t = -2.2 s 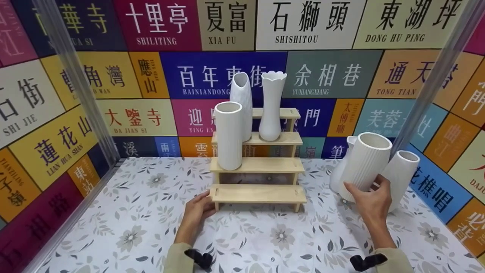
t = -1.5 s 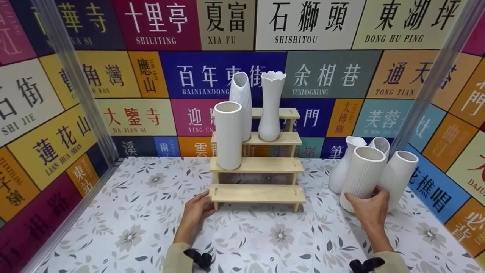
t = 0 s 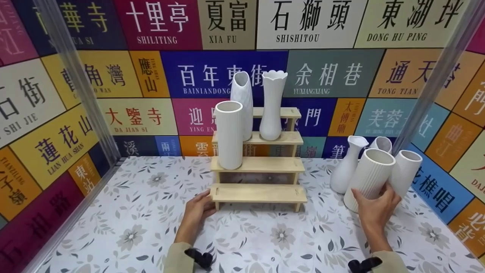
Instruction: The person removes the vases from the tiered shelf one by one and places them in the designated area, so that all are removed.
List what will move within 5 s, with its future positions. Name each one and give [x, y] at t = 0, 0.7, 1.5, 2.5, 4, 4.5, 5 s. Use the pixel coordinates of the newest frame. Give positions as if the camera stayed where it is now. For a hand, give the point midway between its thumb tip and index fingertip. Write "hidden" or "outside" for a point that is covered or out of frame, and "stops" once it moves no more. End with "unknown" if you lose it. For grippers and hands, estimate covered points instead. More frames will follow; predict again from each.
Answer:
right hand: [374, 181] [376, 182] [378, 182] [363, 163] [263, 140] [246, 142] [241, 143]

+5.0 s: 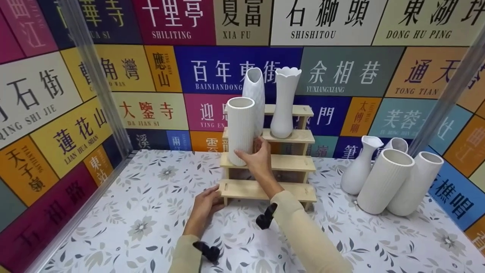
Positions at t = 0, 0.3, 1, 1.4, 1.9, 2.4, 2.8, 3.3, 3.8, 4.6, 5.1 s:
white ribbed cylindrical vase: [240, 132] [241, 132] [242, 134] [251, 142] [273, 156] [311, 160] [336, 164] [350, 174] [350, 179] [354, 181] [357, 180]
right hand: [252, 140] [248, 139] [248, 141] [257, 151] [280, 166] [316, 171] [338, 175] [352, 183] [353, 188] [359, 185] [361, 184]

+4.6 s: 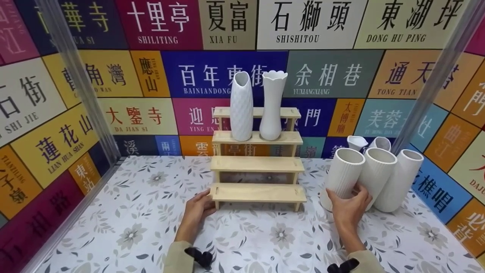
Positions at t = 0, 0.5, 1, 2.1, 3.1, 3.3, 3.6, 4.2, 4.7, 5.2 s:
right hand: [346, 183] [348, 182] [349, 182] [333, 164] [289, 132] [286, 129] [284, 121] [281, 110] [276, 114] [277, 116]

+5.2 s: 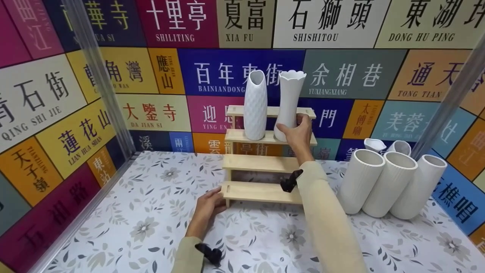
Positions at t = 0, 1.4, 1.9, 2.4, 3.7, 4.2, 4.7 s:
white vase with scalloped rim: [288, 107] [306, 127] [324, 148] [351, 169] [410, 197] [418, 202] [417, 205]
right hand: [291, 116] [304, 140] [324, 160] [352, 179] [409, 205] [416, 210] [416, 211]

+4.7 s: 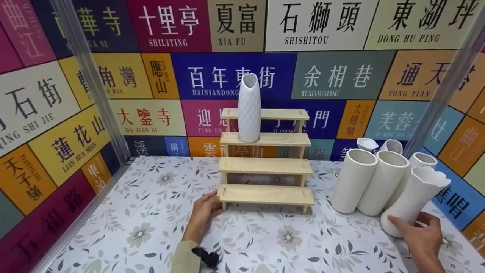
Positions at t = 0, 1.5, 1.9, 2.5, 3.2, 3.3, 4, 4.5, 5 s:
right hand: [409, 208] [408, 206] [409, 207] [418, 189] [356, 166] [347, 162] [297, 137] [275, 128] [267, 121]

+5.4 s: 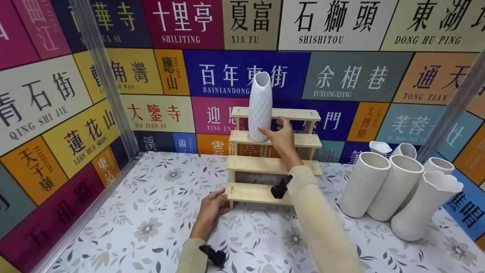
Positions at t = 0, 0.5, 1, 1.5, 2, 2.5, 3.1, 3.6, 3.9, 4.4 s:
white diamond-textured vase with slanted mouth: [260, 107] [260, 107] [260, 107] [263, 113] [271, 124] [286, 139] [311, 159] [335, 175] [347, 181] [365, 191]
right hand: [274, 118] [269, 119] [265, 119] [269, 124] [277, 135] [290, 152] [316, 171] [337, 188] [348, 192] [365, 201]

